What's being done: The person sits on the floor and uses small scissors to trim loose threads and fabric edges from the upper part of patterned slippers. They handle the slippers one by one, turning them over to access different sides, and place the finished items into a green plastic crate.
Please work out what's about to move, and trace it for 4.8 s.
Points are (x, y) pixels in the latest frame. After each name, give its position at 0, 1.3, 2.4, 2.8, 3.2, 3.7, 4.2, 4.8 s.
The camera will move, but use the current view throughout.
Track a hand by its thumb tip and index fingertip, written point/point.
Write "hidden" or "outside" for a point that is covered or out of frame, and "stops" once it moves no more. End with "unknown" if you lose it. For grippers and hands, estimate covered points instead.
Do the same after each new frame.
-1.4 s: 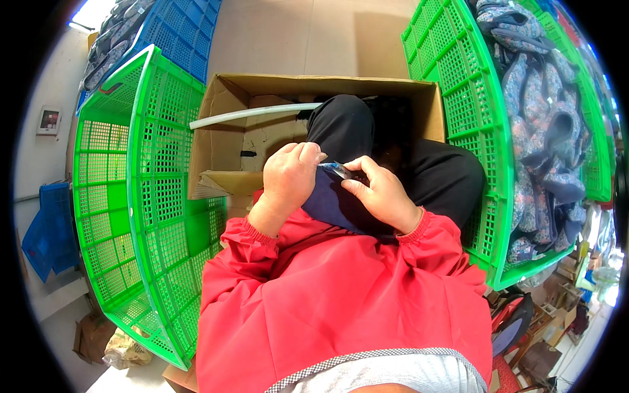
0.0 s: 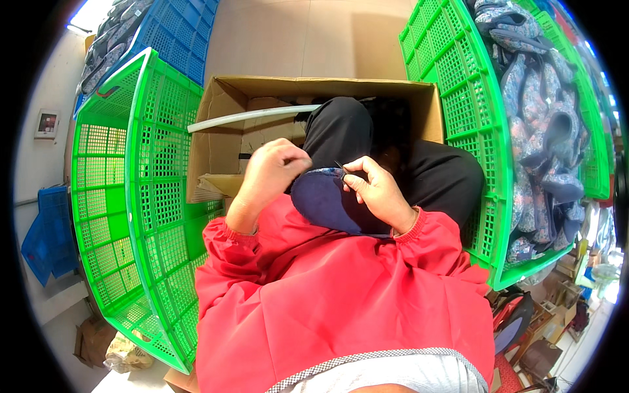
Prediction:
left hand: (302, 162)/(303, 159) (324, 175)/(322, 175) (324, 168)/(320, 168) (326, 168)/(322, 167) (321, 163)/(321, 162) (328, 172)/(327, 167) (331, 170)/(328, 168) (280, 155)/(277, 154)

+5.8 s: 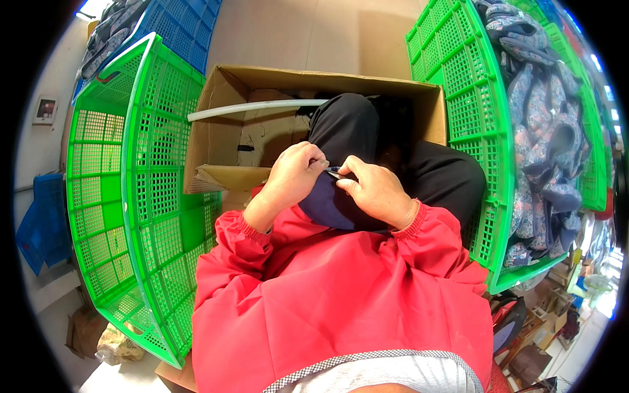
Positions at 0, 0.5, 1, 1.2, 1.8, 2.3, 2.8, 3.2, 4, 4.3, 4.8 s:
small black thread scissors: (336, 174) (351, 177) (346, 177) (345, 177) (340, 176) (340, 175) (353, 177) (344, 185) (324, 180) (323, 179) (345, 201)
left hand: (321, 162)/(316, 161) (305, 155)/(305, 153) (326, 167)/(322, 164) (326, 166)/(322, 165) (328, 161)/(324, 161) (318, 149)/(319, 152) (276, 151)/(283, 154) (301, 181)/(299, 180) (305, 174)/(298, 175) (304, 174)/(298, 175) (284, 183)/(297, 161)
right hand: (342, 182)/(347, 174) (347, 180)/(350, 177) (347, 184)/(352, 180) (347, 185)/(352, 179) (341, 184)/(348, 174) (342, 183)/(348, 174) (349, 181)/(351, 177) (342, 190)/(343, 185) (329, 188)/(335, 178) (328, 186)/(333, 177) (341, 214)/(338, 195)

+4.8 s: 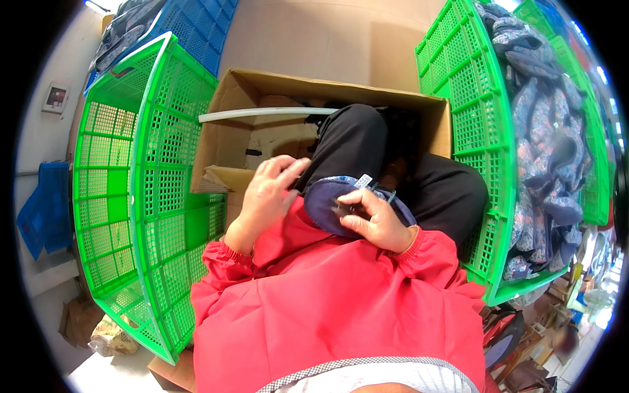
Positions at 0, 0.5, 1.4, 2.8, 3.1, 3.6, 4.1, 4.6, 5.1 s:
navy slipper with floral lining: (349, 204) (360, 188) (446, 149) (368, 170) (369, 167) (362, 161) (366, 164) (361, 164) (370, 162)
small black thread scissors: (349, 207) (433, 197) (490, 168) (374, 171) (379, 159) (383, 143) (391, 137) (391, 145) (385, 161)
left hand: (290, 188)/(303, 166) (329, 184)/(326, 157) (413, 156)/(422, 155) (350, 162)/(338, 161) (353, 169)/(346, 163) (355, 180)/(339, 173) (366, 195)/(345, 176) (353, 191)/(339, 183) (345, 185)/(349, 175)
right hand: (344, 220)/(342, 202) (431, 189)/(427, 186) (469, 163)/(477, 155) (355, 180)/(367, 171) (358, 173)/(371, 168) (356, 154)/(370, 150) (361, 151)/(364, 140) (361, 149)/(374, 149) (359, 152)/(372, 160)

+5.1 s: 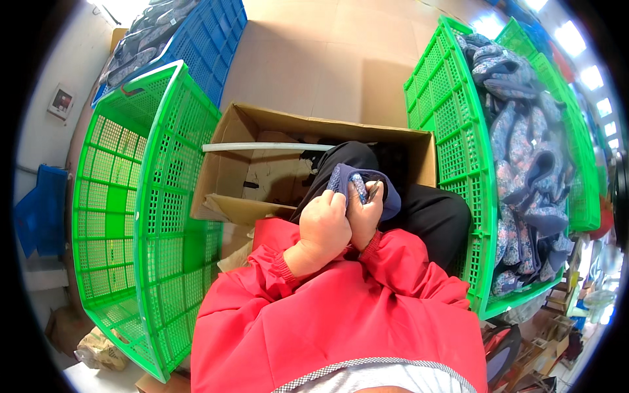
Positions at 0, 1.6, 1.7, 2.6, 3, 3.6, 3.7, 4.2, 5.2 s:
navy slipper with floral lining: (359, 192) (348, 202) (349, 198) (344, 182) (343, 186) (344, 204) (344, 209) (341, 198) (362, 189)
small black thread scissors: (372, 191) (376, 191) (374, 193) (366, 188) (373, 192) (388, 203) (383, 207) (407, 200) hidden
left hand: (337, 213)/(340, 203) (341, 202)/(354, 185) (341, 193)/(355, 177) (345, 141)/(343, 135) (343, 148)/(338, 145) (321, 156)/(318, 132) (320, 153)/(324, 130) (304, 146)/(294, 130) (328, 163)/(332, 158)
right hand: (349, 183)/(361, 190) (355, 198)/(369, 186) (352, 202)/(367, 188) (351, 197)/(360, 187) (356, 200)/(364, 195) (369, 218)/(376, 207) (366, 223)/(373, 211) (394, 199)/(390, 190) (392, 198)/(382, 195)

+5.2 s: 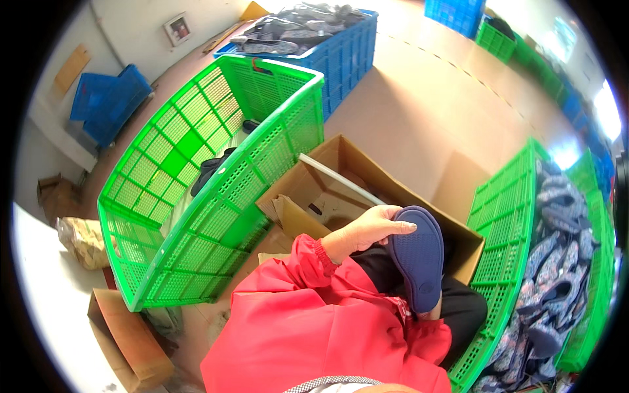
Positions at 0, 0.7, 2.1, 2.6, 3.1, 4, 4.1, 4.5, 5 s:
navy slipper with floral lining: (418, 257) (164, 168) hidden hidden hidden hidden hidden hidden hidden
small black thread scissors: hidden (414, 289) (411, 277) (416, 277) (434, 286) (440, 292) (447, 288) (432, 282) (423, 279)
navy slipper with floral lining: (552, 294) (552, 294) (552, 294) (507, 261) (386, 267) (393, 271) stops
left hand: (413, 222)/(414, 221) (272, 160)/(292, 131) (519, 303)/(542, 297) (494, 279)/(498, 273) (391, 285)/(399, 258) (413, 276)/(417, 269) stops
right hand: (432, 277)/(425, 272) (417, 278)/(418, 278) (404, 271)/(404, 266) (410, 276)/(410, 270) (419, 286)/(426, 268) (436, 286)/(429, 285) (448, 285)/(438, 280) (435, 281)/(431, 277) (423, 283)/(420, 283)

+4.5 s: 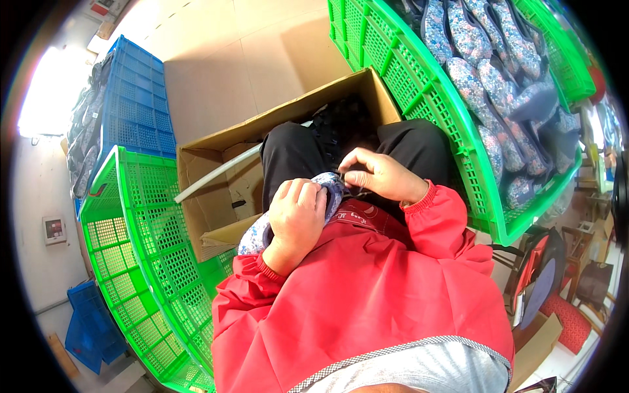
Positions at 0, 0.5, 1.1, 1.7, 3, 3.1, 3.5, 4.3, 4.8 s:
small black thread scissors: (346, 176) (336, 182) (344, 178) (347, 158) (375, 157) (388, 151) (362, 206) (361, 181) (376, 173)
navy slipper with floral lining: (292, 213) (290, 214) (292, 213) (294, 212) (304, 213) stops
right hand: (345, 175)/(341, 170) (337, 188)/(340, 186) (338, 185)/(341, 184) (337, 168)/(334, 167) (360, 160)/(363, 158) (371, 152)/(372, 147) (371, 200)/(358, 197) (340, 190)/(344, 188) (355, 176)/(355, 175)

